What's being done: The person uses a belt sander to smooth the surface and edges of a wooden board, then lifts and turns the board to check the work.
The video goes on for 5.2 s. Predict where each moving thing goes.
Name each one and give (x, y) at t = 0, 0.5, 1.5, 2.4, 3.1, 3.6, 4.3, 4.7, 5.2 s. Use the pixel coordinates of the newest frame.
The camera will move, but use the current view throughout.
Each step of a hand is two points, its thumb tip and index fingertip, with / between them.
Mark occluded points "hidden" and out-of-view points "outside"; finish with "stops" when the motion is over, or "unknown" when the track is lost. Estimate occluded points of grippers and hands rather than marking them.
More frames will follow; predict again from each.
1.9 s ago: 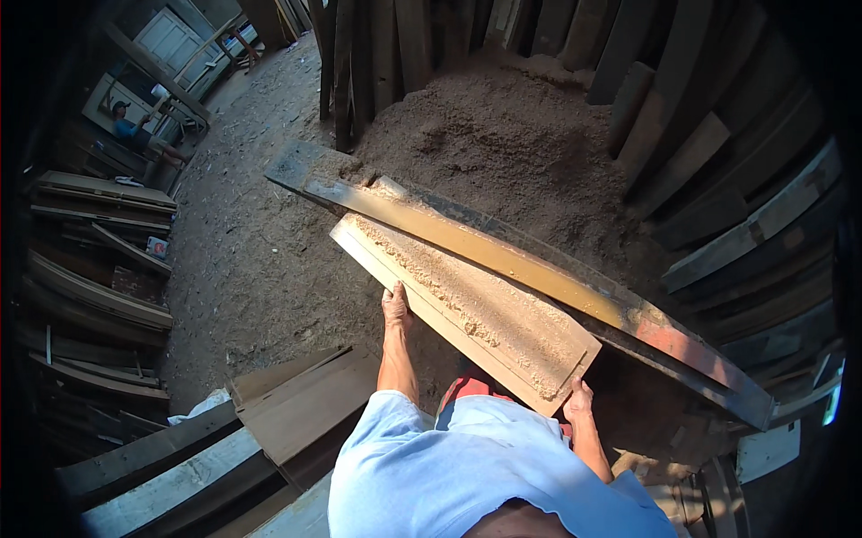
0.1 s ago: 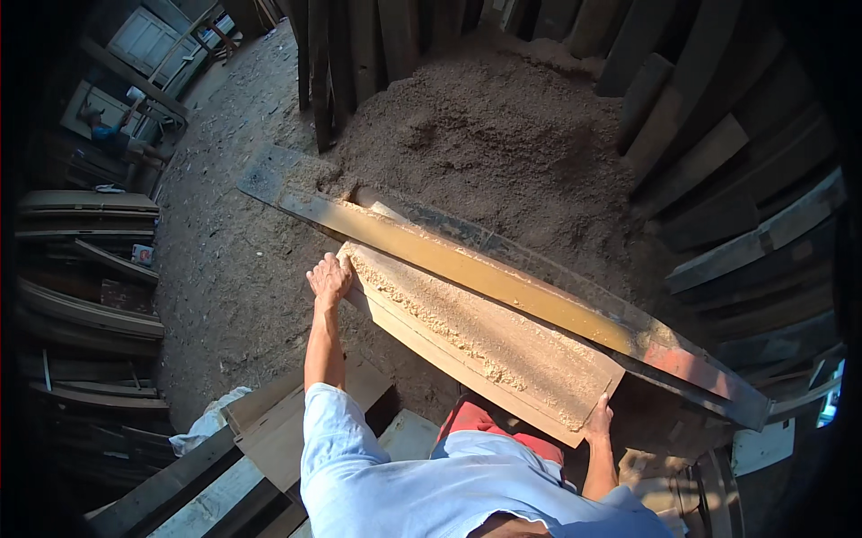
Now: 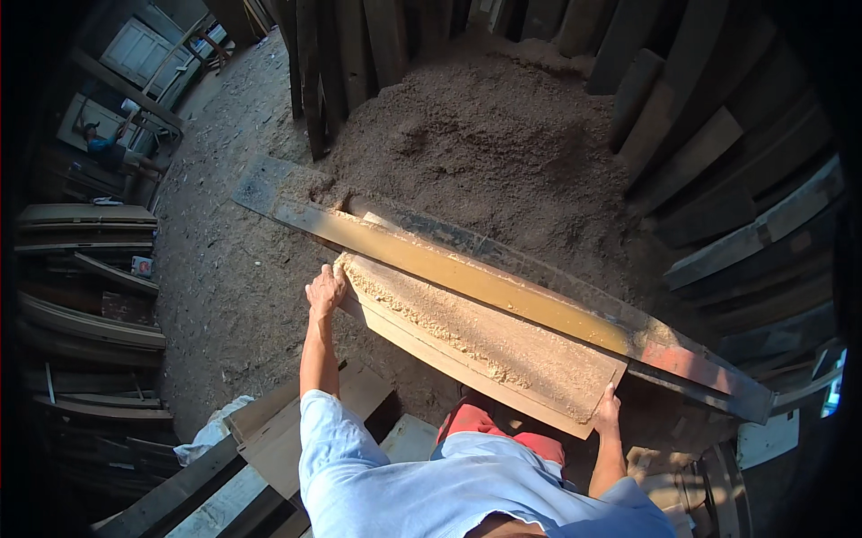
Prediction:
light wooden door panel: (477, 339) (492, 361) (532, 333) (531, 312) (579, 329) (589, 330) (563, 284) (669, 248) (698, 225)
left hand: (337, 267)/(329, 276) (349, 299)/(344, 308) (358, 282)/(366, 275) (361, 274)/(377, 262) (425, 251)/(432, 253) (427, 237)/(433, 239) (488, 303)/(477, 282) (712, 391)/(718, 371) (741, 423)/(757, 390)
right hand: (610, 384)/(596, 383) (626, 403)/(615, 407) (666, 378)/(660, 381) (665, 360)/(664, 354) (696, 369)/(683, 362) (695, 397)/(681, 371) (638, 359)/(635, 352) (651, 358)/(646, 358) (656, 360)/(646, 358)

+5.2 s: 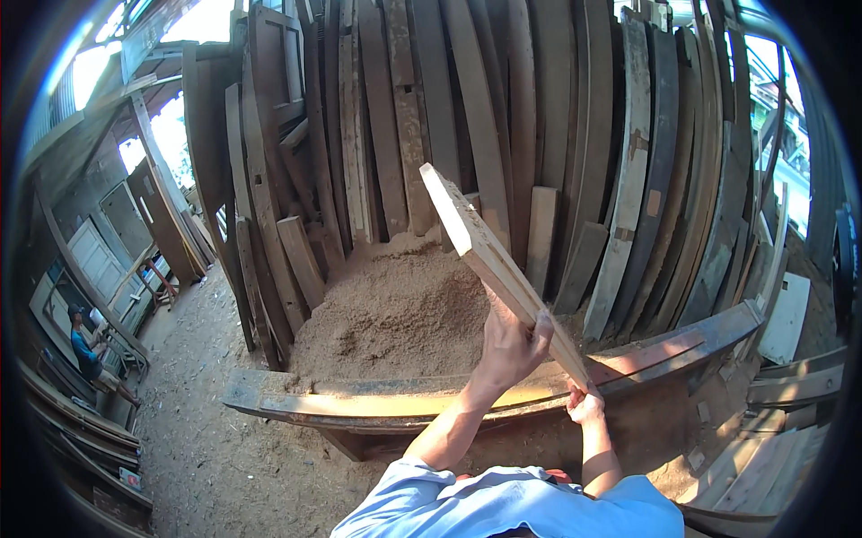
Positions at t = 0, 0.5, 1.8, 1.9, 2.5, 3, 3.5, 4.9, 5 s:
light wooden door panel: (505, 276) (510, 276) (493, 304) (490, 304) (494, 303) (447, 368) (471, 350) (537, 388) (537, 387)
left hand: (546, 317)/(536, 297) (548, 319)/(542, 309) (525, 343)/(524, 343) (525, 344)/(523, 344) (522, 361)/(521, 344) (337, 397)/(347, 374) (351, 404)/(349, 385) (301, 436)/(320, 414) (302, 435)/(321, 414)
right hand: (591, 379)/(580, 384) (590, 378)/(580, 382) (589, 383)/(579, 390) (589, 382)/(578, 389) (592, 384)/(583, 389) (574, 393)/(566, 391) (591, 342)/(573, 331) (621, 367)/(606, 349) (622, 367)/(605, 349)

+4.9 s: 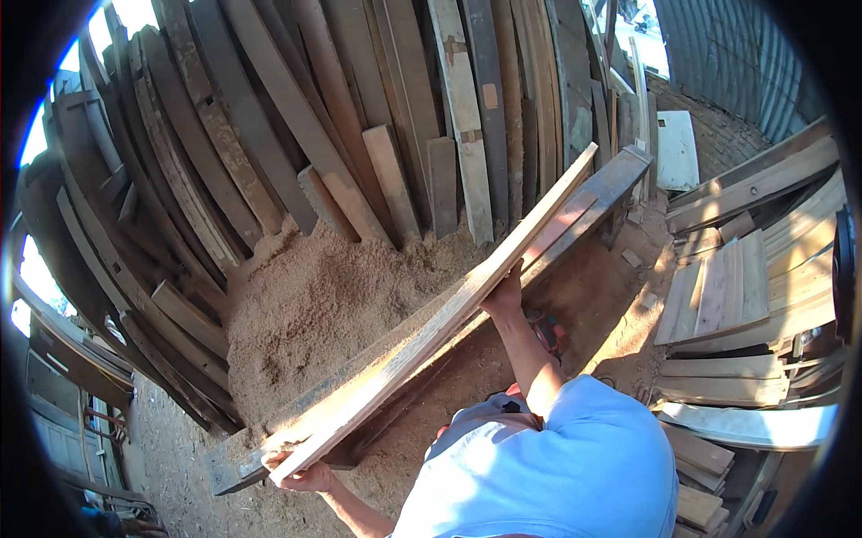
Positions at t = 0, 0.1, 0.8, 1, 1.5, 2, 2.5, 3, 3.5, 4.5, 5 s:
light wooden door panel: (444, 320) (444, 319) (439, 314) (427, 316) (419, 337) (412, 340) (423, 325) (439, 235) (383, 194) (418, 188) (403, 190)
left hand: (275, 486)/(277, 455) (275, 485)/(277, 455) (276, 465)/(276, 440) (279, 460)/(280, 435) (282, 464)/(286, 441) (284, 472)/(288, 446) (300, 452)/(297, 434) (362, 411)/(356, 406) (388, 349)/(377, 340) (426, 320)/(412, 306) (423, 316)/(408, 299)
right hand: (522, 258)/(495, 249) (522, 258)/(495, 248) (529, 257)/(498, 248) (529, 255)/(502, 248) (526, 249)/(500, 247) (527, 239)/(501, 238) (532, 235)/(507, 230) (530, 163)/(506, 149) (459, 172)/(437, 165) (453, 148)/(423, 147) (437, 169)/(419, 179)

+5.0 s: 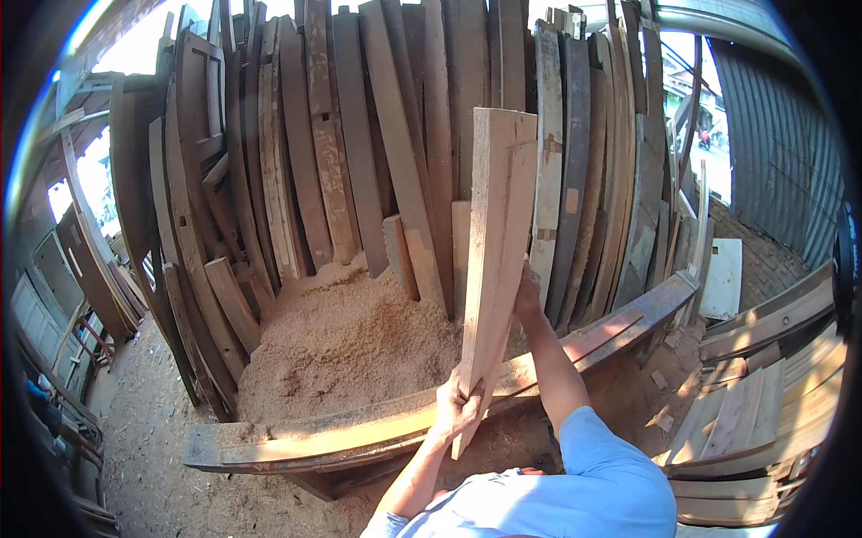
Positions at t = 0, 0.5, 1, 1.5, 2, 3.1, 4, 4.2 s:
light wooden door panel: (496, 269) (384, 315) (381, 396) (386, 407) (416, 411) (367, 437) (373, 430) (375, 446)
left hand: (483, 382)/(474, 364) (421, 381)/(415, 369) (374, 412)/(361, 407) (360, 421)/(349, 419) (328, 445)/(331, 445) (378, 465)/(377, 468) (393, 472)/(394, 470) (370, 489)/(374, 482)
right hand: (525, 259)/(506, 263) (500, 431)/(501, 438) (564, 397)/(549, 400) (568, 377)/(551, 380) (547, 376)/(539, 364) (534, 403)/(528, 412) (544, 404)/(544, 414) (532, 400)/(542, 410)

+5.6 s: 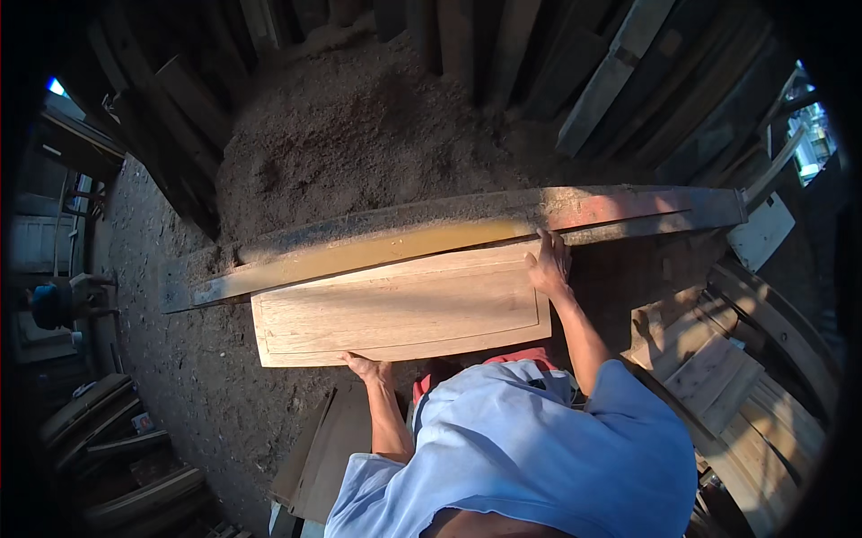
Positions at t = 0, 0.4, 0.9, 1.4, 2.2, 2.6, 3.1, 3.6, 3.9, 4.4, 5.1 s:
light wooden door panel: (404, 309) (404, 310) (411, 312) (402, 302) (389, 282) (385, 289) (376, 267) (384, 265) (382, 269) (389, 263) (400, 263)
long yellow and red wooden slat: (451, 238) (473, 238) (491, 238) (441, 246) (430, 240) (420, 244) (419, 247) (471, 243) (479, 244) (481, 241) (486, 242)
left hand: (336, 352)/(352, 328) (329, 354)/(346, 335) (337, 346)/(349, 330) (340, 333)/(355, 310) (339, 322)/(356, 304) (351, 317)/(366, 300) (335, 307)/(345, 285) (329, 303)/(345, 287) (341, 306)/(354, 290) (382, 299)/(387, 318) (451, 205)/(444, 204)
right hand: (533, 260)/(544, 238) (522, 242)/(529, 208) (535, 254)/(543, 218) (550, 282)/(560, 282) (525, 242)/(535, 217) (514, 251)/(513, 210) (518, 254)/(516, 218) (539, 210)/(553, 196) (539, 210)/(553, 198) (540, 210)/(554, 197) (583, 226)/(606, 241)

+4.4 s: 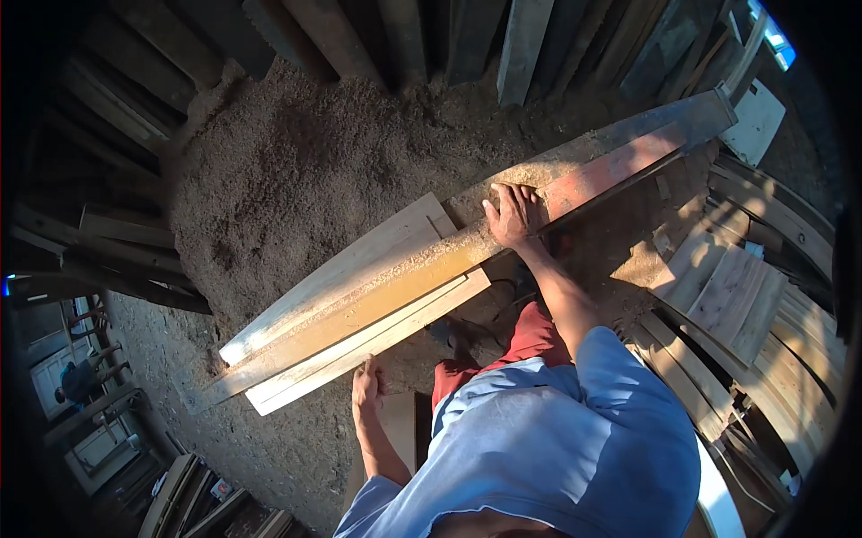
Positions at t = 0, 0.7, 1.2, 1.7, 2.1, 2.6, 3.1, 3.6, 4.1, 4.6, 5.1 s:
long yellow and red wooden slat: (431, 266) (440, 257) (436, 245) (435, 255) stops
red electric planer/sander: hidden (569, 239) (569, 239) (569, 239) (569, 239) (557, 247) (546, 255) (524, 305) (485, 415) (525, 420) (536, 401)
left hand: (360, 353)/(372, 366) (390, 233)/(383, 231) (391, 238)/(380, 230) (412, 259)/(391, 240) (404, 270)/(383, 253) (412, 269)/(386, 254) (409, 269)/(390, 249) (407, 268)/(378, 257) (412, 352)/(386, 357) (531, 360)/(522, 360) (536, 298)/(517, 310)
right hand: (486, 204)/(498, 183) (546, 196)/(577, 204) (536, 178)/(569, 186) (584, 246)/(582, 247) (564, 276)/(569, 277) (567, 270)/(573, 272) (547, 257)/(555, 256) (536, 294)/(539, 284) (520, 339)/(496, 321) (538, 353)/(515, 348) (547, 305)/(532, 298)

